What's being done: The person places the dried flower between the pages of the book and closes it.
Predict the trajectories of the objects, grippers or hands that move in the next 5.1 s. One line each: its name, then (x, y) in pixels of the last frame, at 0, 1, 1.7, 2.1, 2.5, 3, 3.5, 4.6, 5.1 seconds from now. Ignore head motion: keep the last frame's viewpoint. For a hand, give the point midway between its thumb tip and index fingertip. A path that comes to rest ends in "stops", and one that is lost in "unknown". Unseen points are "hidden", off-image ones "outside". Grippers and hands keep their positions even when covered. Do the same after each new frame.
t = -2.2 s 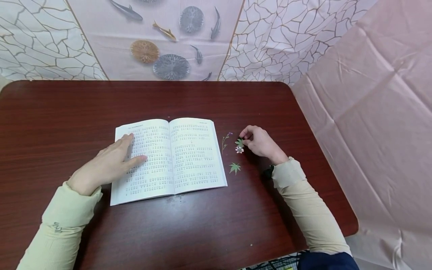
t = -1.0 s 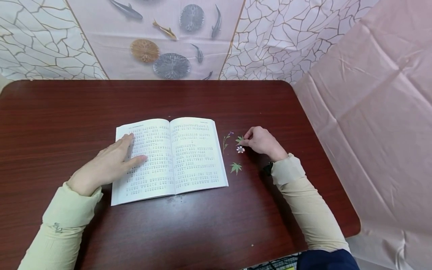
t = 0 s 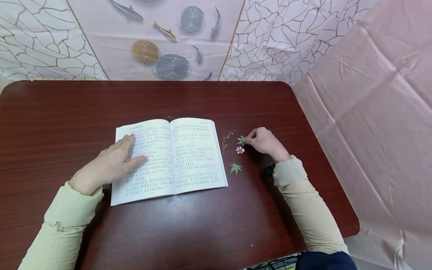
green pressed maple leaf: (242, 140) (242, 140) (242, 141) (242, 140) (243, 139) (244, 139) (244, 140) (217, 138) (206, 144)
right hand: (250, 141) (254, 144) (253, 144) (251, 139) (249, 139) (250, 139) (249, 139) (222, 140) (212, 146)

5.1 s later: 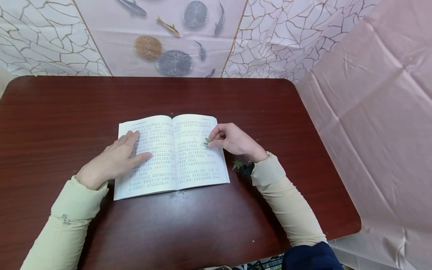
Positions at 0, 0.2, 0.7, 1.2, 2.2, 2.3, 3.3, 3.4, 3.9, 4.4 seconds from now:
right hand: (215, 142) (213, 144) (213, 144) (215, 145) (240, 133) stops

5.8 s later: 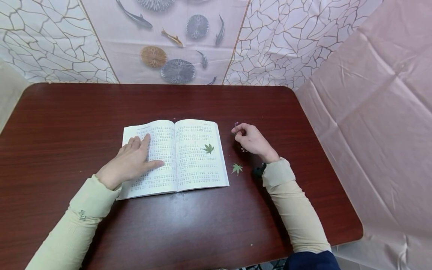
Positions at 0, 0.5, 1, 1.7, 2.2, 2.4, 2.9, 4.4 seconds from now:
dried sprig with purple flowers: (236, 131) (236, 130) (236, 130) (236, 130) (237, 129) (237, 132) (235, 136) (225, 137)
left hand: (161, 148) (162, 144) (160, 137) (183, 156) unknown
right hand: (239, 133) (239, 133) (239, 133) (238, 133) (238, 133) (238, 133) (236, 133) (227, 131)

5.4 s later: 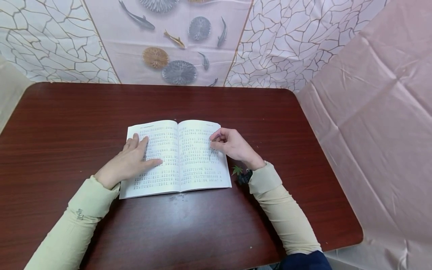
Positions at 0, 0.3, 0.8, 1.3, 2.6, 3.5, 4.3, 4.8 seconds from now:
right hand: (215, 143) (214, 143) (214, 144) (216, 140) (252, 147) (251, 153) stops

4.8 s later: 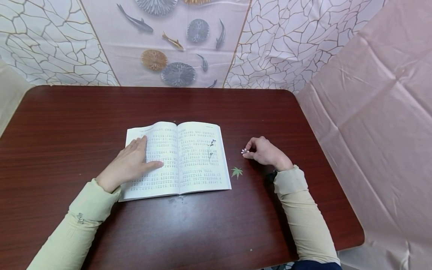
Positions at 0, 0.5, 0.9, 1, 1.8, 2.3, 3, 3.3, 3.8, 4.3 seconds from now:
left hand: (159, 148) (160, 147) (162, 138) (162, 139) (159, 136) (171, 144) (177, 152) (164, 147) unknown

